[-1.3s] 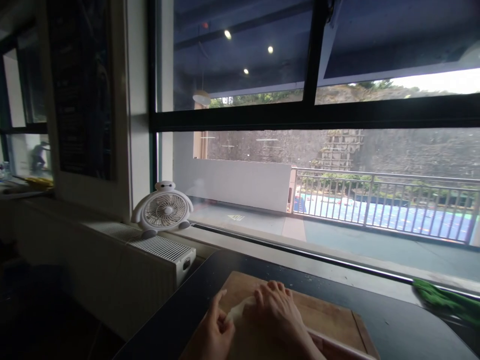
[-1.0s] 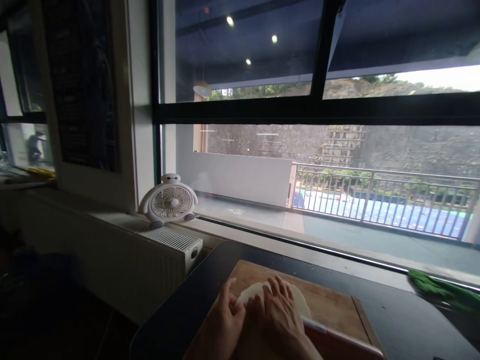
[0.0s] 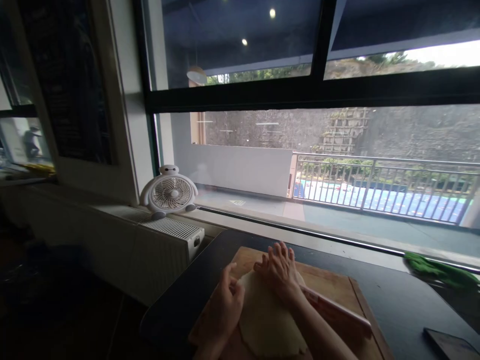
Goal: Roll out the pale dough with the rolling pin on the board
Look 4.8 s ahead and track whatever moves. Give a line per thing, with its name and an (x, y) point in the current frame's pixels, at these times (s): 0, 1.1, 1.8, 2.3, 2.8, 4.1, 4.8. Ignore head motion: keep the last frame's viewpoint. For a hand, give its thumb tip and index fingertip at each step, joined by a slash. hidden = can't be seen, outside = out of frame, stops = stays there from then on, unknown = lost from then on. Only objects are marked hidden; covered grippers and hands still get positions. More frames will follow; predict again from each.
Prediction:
pale dough sheet: (269, 316) (263, 312) (266, 321) (268, 320) (267, 322) (275, 310) (266, 298)
rolling pin with red label: (311, 296) (304, 302) (303, 290) (307, 293) (308, 298) (313, 289) (317, 290)
left hand: (240, 284)/(236, 267) (235, 288)/(234, 269) (237, 288)/(235, 268) (237, 287)/(236, 268) (237, 287)/(235, 268) (250, 267)/(248, 268) (248, 274)/(244, 286)
right hand: (266, 260)/(269, 253) (257, 280)/(255, 271) (257, 262)/(257, 258) (257, 264)/(258, 264) (254, 267)/(257, 267) (281, 248)/(283, 254) (301, 269)/(303, 279)

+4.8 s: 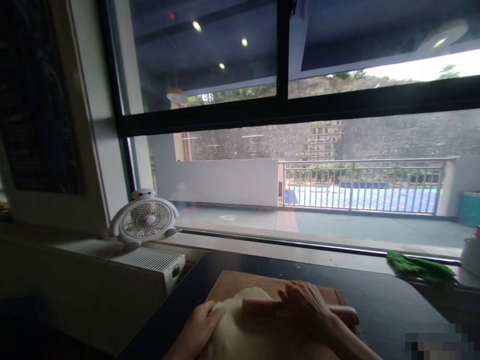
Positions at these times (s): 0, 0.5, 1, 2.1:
pale dough sheet: (246, 330) (232, 357) (239, 358) (245, 352)
rolling pin with red label: (300, 311) (292, 330) (289, 311) (268, 308)
left hand: (225, 305)/(222, 319) (213, 313)/(211, 296) (213, 314)/(213, 296) (246, 287)/(243, 277)
right hand: (282, 289)/(286, 300) (242, 302)/(244, 300) (240, 291)/(243, 287) (285, 307)/(280, 297)

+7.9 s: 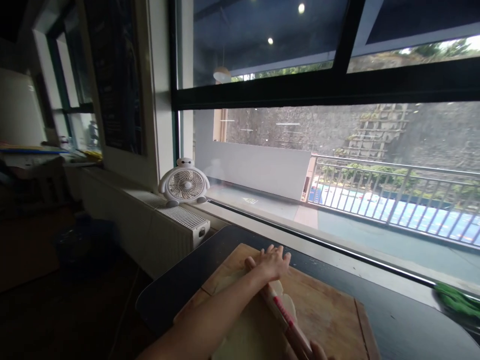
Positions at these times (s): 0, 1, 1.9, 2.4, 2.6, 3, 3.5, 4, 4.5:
pale dough sheet: (251, 322) (247, 326) (249, 328) (250, 327) (250, 328) (256, 320) (249, 305) (264, 294) (267, 302)
rolling pin with red label: (281, 309) (301, 349) (311, 340) (311, 327) (309, 340) (310, 308) (329, 294) (333, 299) (315, 295)
left hand: (290, 254)/(285, 249) (278, 305)/(276, 277) (285, 280)/(282, 260) (288, 268)/(283, 253) (276, 276)/(275, 259) (292, 234)/(293, 235) (258, 272)/(252, 269) (281, 269)/(282, 269) (241, 286)/(242, 278)

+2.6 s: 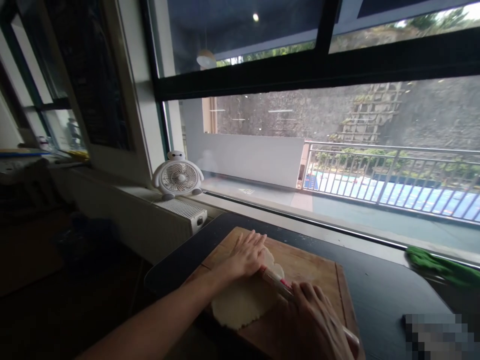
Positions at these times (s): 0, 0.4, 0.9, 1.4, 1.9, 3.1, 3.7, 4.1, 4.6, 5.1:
pale dough sheet: (245, 294) (250, 287) (244, 277) (254, 263) (258, 272) (250, 280) (251, 267) (250, 261) (249, 262) (256, 282)
rolling pin with red label: (293, 295) (295, 274) (312, 261) (314, 264) (298, 262) (292, 278) (309, 278) (332, 285) (341, 282) (309, 273)
left hand: (265, 250)/(265, 237) (280, 215)/(282, 216) (250, 249)/(244, 247) (267, 241)/(269, 242) (234, 261)/(236, 255) (220, 262)/(223, 248) (228, 250)/(235, 233) (268, 298)/(269, 280) (274, 275)/(279, 277) unknown

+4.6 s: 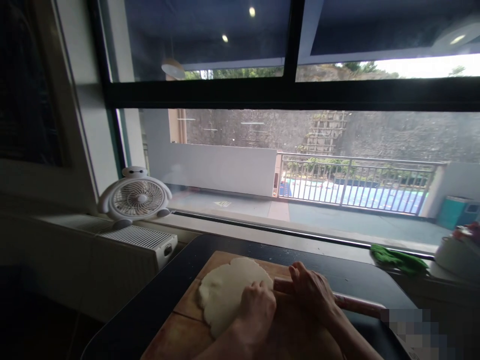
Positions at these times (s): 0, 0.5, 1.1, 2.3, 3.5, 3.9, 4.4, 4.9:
pale dough sheet: (235, 295) (244, 319) (245, 324) (246, 324) (242, 326) (245, 323) (247, 326) (242, 325)
rolling pin with red label: (330, 298) (300, 296) (297, 289) (302, 298) (301, 310) (305, 302) (306, 304) (299, 304)
right hand: (295, 269)/(295, 272) (261, 269)/(258, 266) (251, 263)/(252, 249) (252, 267)/(257, 253) (251, 276)/(255, 265) (252, 269)/(259, 256) (253, 268)/(260, 258) (248, 275)/(253, 276)

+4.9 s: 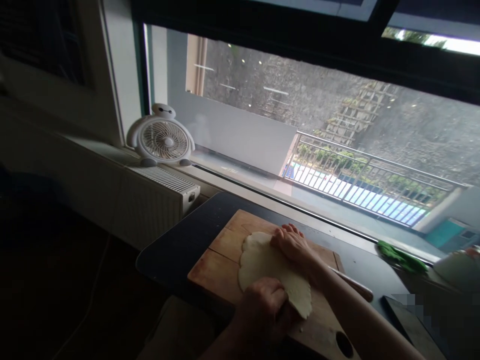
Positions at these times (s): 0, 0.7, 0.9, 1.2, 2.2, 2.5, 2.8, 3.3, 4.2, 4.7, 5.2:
pale dough sheet: (271, 270) (272, 270) (270, 270) (273, 268) (279, 269) (275, 276) (277, 271) (267, 265) (261, 273) (267, 270) (264, 274)
rolling pin with red label: (323, 267) (322, 270) (319, 269) (320, 264) (319, 263) (323, 256) (331, 257) (321, 258) (305, 267) (308, 251) hidden
left hand: (286, 307)/(287, 311) (291, 308)/(290, 308) (288, 307)/(288, 311) (288, 308)/(290, 307) (286, 294)/(285, 282) (274, 239)/(271, 235) (281, 244)/(276, 240) (250, 241)/(251, 235) (238, 235)/(238, 221) stops
right hand: (276, 234)/(276, 236) (274, 231)/(276, 224) (268, 240)/(267, 228) (272, 227)/(273, 224) (282, 218)/(284, 211) (301, 236)/(298, 237) (311, 238)/(311, 242) (310, 240)/(306, 247) (266, 227)/(265, 228) (267, 233)/(271, 240) unknown

